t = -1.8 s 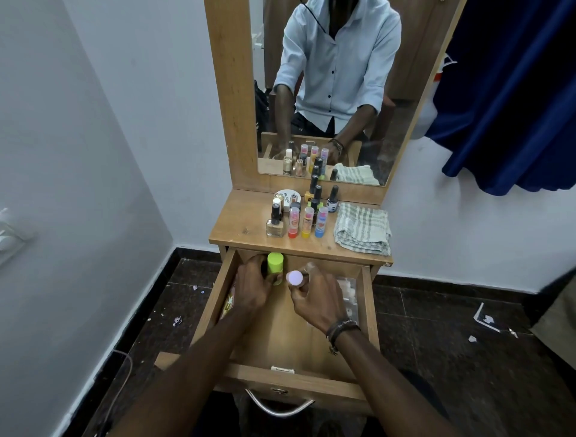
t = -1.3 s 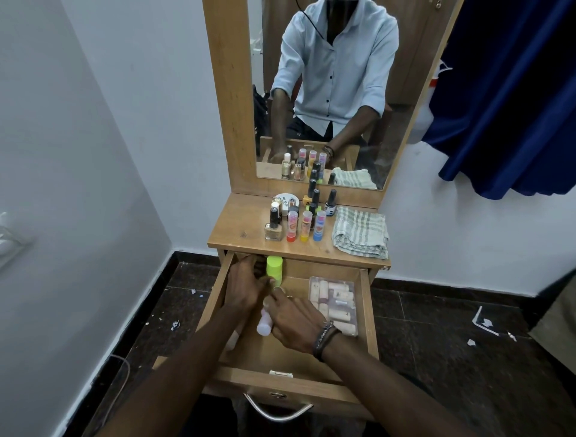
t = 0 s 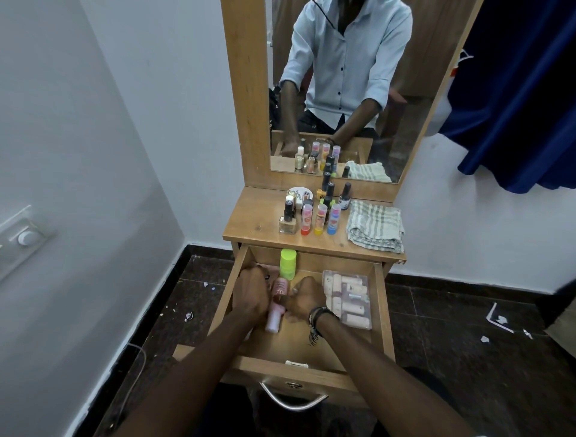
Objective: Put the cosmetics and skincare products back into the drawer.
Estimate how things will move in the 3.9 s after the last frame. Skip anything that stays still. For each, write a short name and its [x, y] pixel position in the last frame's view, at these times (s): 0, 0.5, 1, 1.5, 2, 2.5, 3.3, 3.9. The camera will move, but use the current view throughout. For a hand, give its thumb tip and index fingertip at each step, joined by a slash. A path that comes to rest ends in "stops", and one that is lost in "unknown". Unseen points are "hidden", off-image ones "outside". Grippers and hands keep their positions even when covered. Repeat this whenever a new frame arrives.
lip balm tube with red cap: [306, 220] [306, 220] [306, 220] [305, 235] [303, 250] [302, 267] hidden hidden
pair of lip balm tubes with yellow and blue caps: [327, 220] [327, 220] [327, 220] [327, 218] [325, 219] [324, 284] [317, 269] [316, 269]
left hand: [271, 281]/[269, 279] [274, 272]/[279, 268] [290, 220]/[283, 206] [311, 215]/[313, 199] [309, 220]/[315, 202] [303, 265]/[306, 262] [302, 275]/[312, 267] [302, 271]/[307, 252]
right hand: [272, 299]/[290, 297] [304, 287]/[303, 292] [327, 204]/[330, 201] [331, 219]/[326, 198] [327, 217]/[321, 210] [329, 274]/[325, 281] [320, 277]/[312, 262] [319, 278]/[315, 262]

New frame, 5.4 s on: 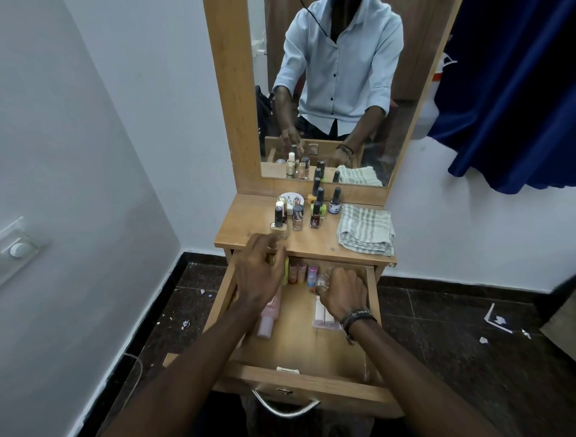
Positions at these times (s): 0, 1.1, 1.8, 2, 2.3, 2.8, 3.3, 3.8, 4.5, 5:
green nail polish bottle: [320, 204] [320, 204] [320, 204] [318, 204] [317, 205] [313, 172] [311, 251] [311, 297] [308, 285] [306, 287]
orange nail polish bottle: [312, 196] [312, 196] [312, 196] [310, 197] [309, 197] [308, 158] [296, 244] [297, 286] stops
square clear nail polish with black cap: [278, 223] [270, 222] stops
left hand: [282, 245]/[278, 238] [276, 224]/[269, 224] [274, 220]/[266, 221] [275, 220]/[265, 221] [275, 220]/[265, 220] [277, 222]/[258, 219] [301, 258]/[292, 240] [302, 288]/[304, 273] [288, 286]/[289, 285] [288, 288]/[293, 284]
right hand: [315, 284]/[327, 284] [346, 194]/[343, 206] [307, 192]/[319, 186] [309, 190]/[318, 179] [311, 188]/[319, 181] [312, 150]/[317, 147] [297, 227]/[304, 231] [299, 277]/[304, 277] [318, 281]/[308, 277] [319, 289]/[309, 286]

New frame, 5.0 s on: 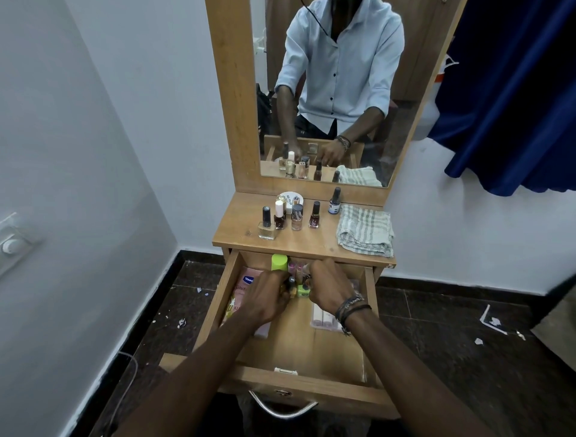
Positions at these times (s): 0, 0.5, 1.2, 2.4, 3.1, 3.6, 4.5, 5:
round white jar: [290, 198] [290, 198] [290, 198] [265, 200] [277, 252] [298, 318] [295, 311] [297, 309]
left hand: [286, 288]/[291, 284] [292, 286]/[289, 271] [252, 180]/[250, 179] [263, 211]/[260, 196] [283, 268]/[267, 233] [304, 340]/[297, 302] [288, 317]/[288, 298] [294, 321]/[288, 302]
right hand: [318, 290]/[307, 286] [312, 286]/[304, 283] [306, 244]/[306, 244] [303, 281]/[302, 284] [325, 257]/[313, 275] [311, 313]/[316, 317] [308, 320]/[312, 302] [312, 327]/[314, 301]

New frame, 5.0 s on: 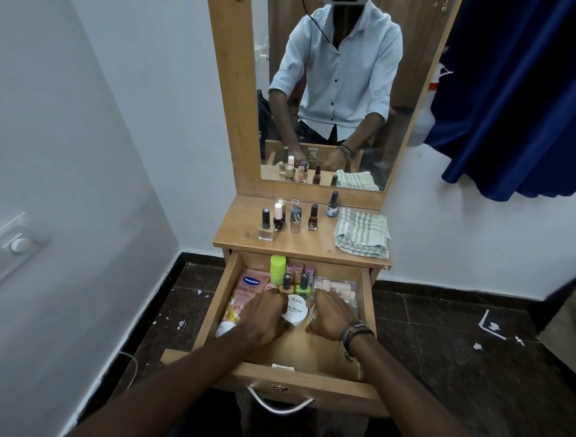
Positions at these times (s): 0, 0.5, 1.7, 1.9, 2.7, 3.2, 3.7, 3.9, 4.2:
square clear nail polish with black cap: [265, 227] [265, 227] [264, 223] [264, 231] [270, 306] [273, 317] stops
clear nail polish with grey cap: [295, 220] [295, 220] [296, 215] [295, 215] [297, 312] [290, 317] stops
left hand: [292, 321]/[286, 302] [292, 312]/[286, 299] [269, 223]/[263, 213] [266, 225]/[261, 217] [281, 312]/[277, 308] [279, 317]/[280, 304] [287, 291]/[274, 287] [269, 237]/[263, 242] [267, 211]/[268, 191]
right hand: [309, 326]/[311, 301] [304, 320]/[312, 299] [292, 220]/[302, 216] [291, 222]/[300, 217] [296, 316]/[304, 319] [290, 322]/[297, 320] [290, 321]/[305, 298] [293, 265]/[316, 258] [301, 212]/[305, 219]

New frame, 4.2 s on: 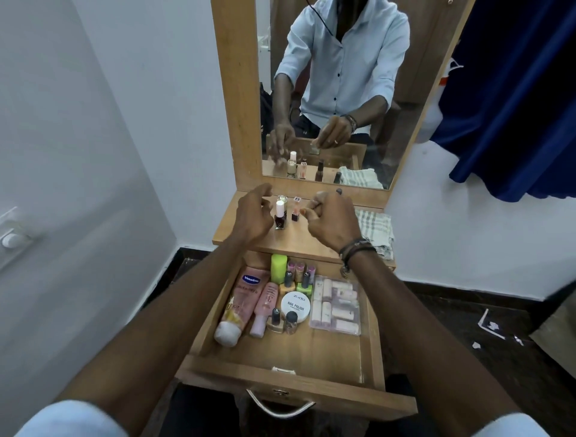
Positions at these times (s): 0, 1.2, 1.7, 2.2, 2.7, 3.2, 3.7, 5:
dark nail polish with white cap: [280, 215] [296, 264] [299, 338] [291, 335] stops
small gold glass bottle with white top: [283, 204] [268, 244] [269, 330] [271, 334] stops
slim lipstick with clear cap: [295, 209] [295, 209] [295, 209] [295, 209] [295, 209] [295, 209] [296, 211] [262, 347]
dark red nail polish with black cap: [316, 217] [316, 217] [316, 217] [316, 217] [316, 217] [316, 217] [315, 217] [291, 353]
left hand: [268, 208]/[270, 188] [275, 255]/[273, 245] [276, 338]/[272, 323] [276, 338]/[274, 326] [270, 341]/[268, 325] [288, 236]/[280, 223] [284, 212]/[296, 195] [261, 351]/[268, 340]
right hand: [304, 211]/[308, 217] [294, 267]/[296, 244] [293, 338]/[301, 338] [289, 336]/[292, 331] [291, 337]/[297, 330] [320, 225]/[331, 223] [325, 217]/[314, 202] [299, 350]/[287, 340]

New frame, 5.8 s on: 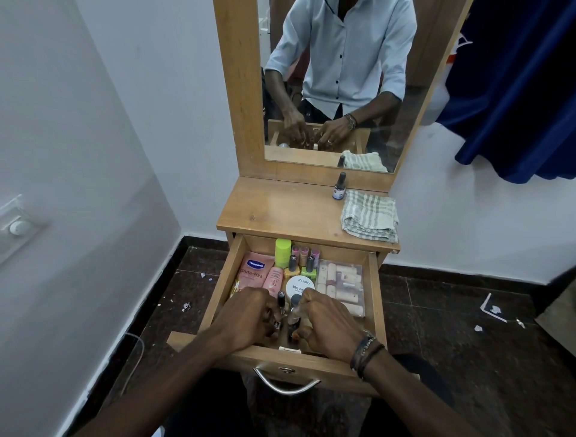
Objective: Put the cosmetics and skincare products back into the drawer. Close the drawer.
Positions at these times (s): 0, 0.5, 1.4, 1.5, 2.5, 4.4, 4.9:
black nail polish with white label: [339, 187] [339, 187] [338, 189] [338, 189] [311, 315] [308, 308] [308, 308]
left hand: [274, 326]/[282, 318] [271, 332]/[275, 316] [253, 286]/[249, 295] stops
right hand: [296, 328]/[287, 313] [299, 307]/[300, 292] [346, 176]/[342, 178] [343, 176]/[342, 174] [318, 308]/[321, 313] unknown

